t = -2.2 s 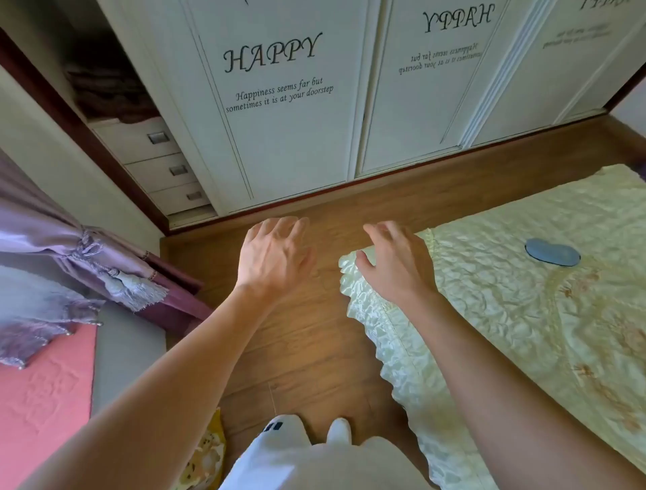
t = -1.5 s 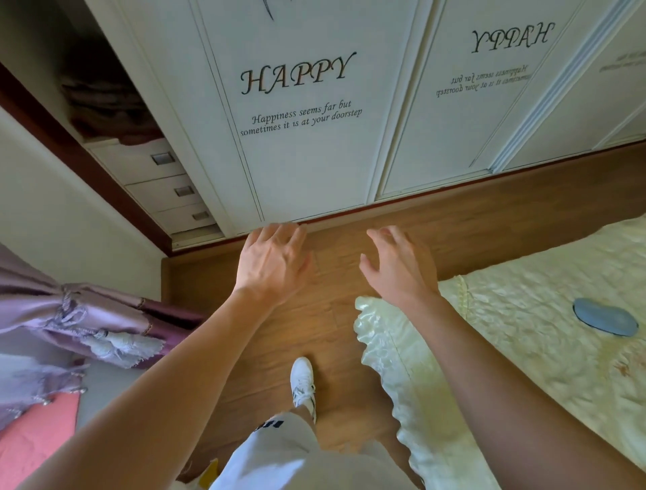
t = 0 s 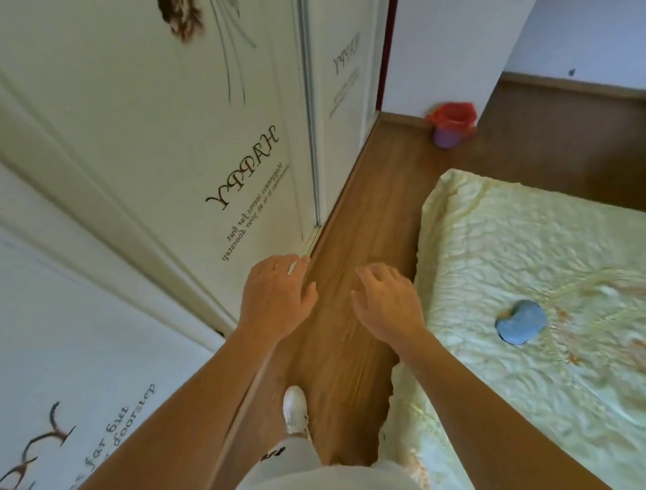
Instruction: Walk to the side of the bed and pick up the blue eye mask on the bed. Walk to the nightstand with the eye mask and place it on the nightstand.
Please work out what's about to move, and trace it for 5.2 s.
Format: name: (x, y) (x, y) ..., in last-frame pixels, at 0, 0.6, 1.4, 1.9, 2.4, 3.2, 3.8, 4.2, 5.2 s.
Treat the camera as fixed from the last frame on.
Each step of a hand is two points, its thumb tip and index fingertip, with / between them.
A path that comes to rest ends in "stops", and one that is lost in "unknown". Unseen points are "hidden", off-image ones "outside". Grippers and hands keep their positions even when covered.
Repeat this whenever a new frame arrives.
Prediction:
blue eye mask: (523, 322) (523, 322) (523, 322) (523, 322) (527, 326) (539, 332) (632, 253) outside outside
left hand: (309, 285)/(301, 264) (351, 171)/(351, 161) (526, 183)/(537, 179) (544, 252)/(556, 256) (515, 301)/(531, 314) (539, 316)/(540, 322) outside/(645, 242) outside outside
right hand: (351, 292)/(357, 271) (383, 195)/(392, 189) (531, 220)/(547, 223) (548, 283)/(566, 294) (501, 317)/(526, 330) (547, 329)/(552, 332) outside outside outside

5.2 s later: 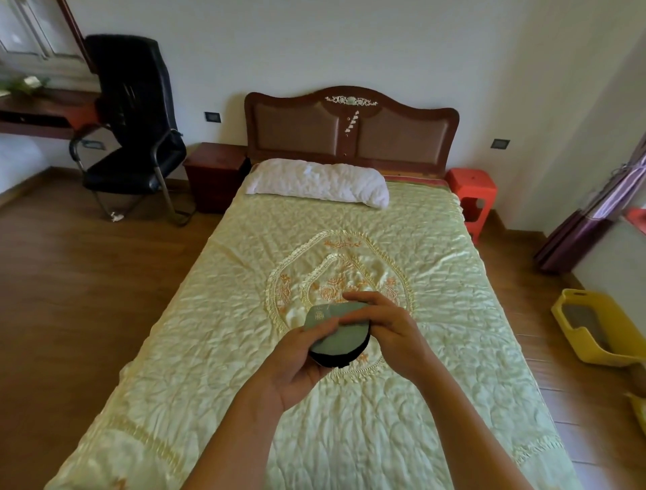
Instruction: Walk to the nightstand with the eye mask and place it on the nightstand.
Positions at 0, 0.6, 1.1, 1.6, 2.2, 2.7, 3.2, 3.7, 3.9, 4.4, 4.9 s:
blue eye mask: (338, 334) (307, 345) (225, 385) outside outside outside outside outside outside outside outside
left hand: (336, 320)/(348, 323) (313, 342)/(309, 335) (230, 378)/(224, 371) outside outside outside outside outside outside outside outside
right hand: (366, 327)/(338, 318) (331, 339)/(322, 340) (251, 368)/(240, 378) outside outside outside outside outside outside outside outside

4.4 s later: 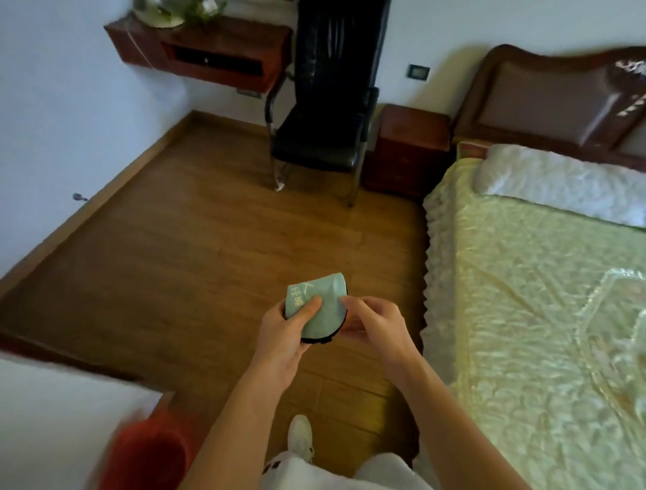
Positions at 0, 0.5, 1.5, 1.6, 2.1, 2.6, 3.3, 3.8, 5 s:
blue eye mask: (317, 307) (361, 211) (433, 92) (435, 84) (445, 49) (456, 40) (438, 67) (418, 117) (418, 116)
left hand: (320, 302)/(314, 293) (366, 204)/(364, 202) (437, 85)/(433, 89) (439, 76)/(436, 81) (448, 42)/(446, 47) (458, 35)/(455, 40) (439, 63)/(436, 68) (418, 116)/(416, 117) (421, 123)/(418, 119)
right hand: (341, 299)/(335, 306) (382, 209)/(374, 218) (449, 87)/(442, 96) (450, 79)/(444, 88) (459, 43)/(453, 53) (470, 33)/(464, 39) (447, 62)/(447, 67) (434, 117)/(433, 120) (426, 135)/(429, 134)

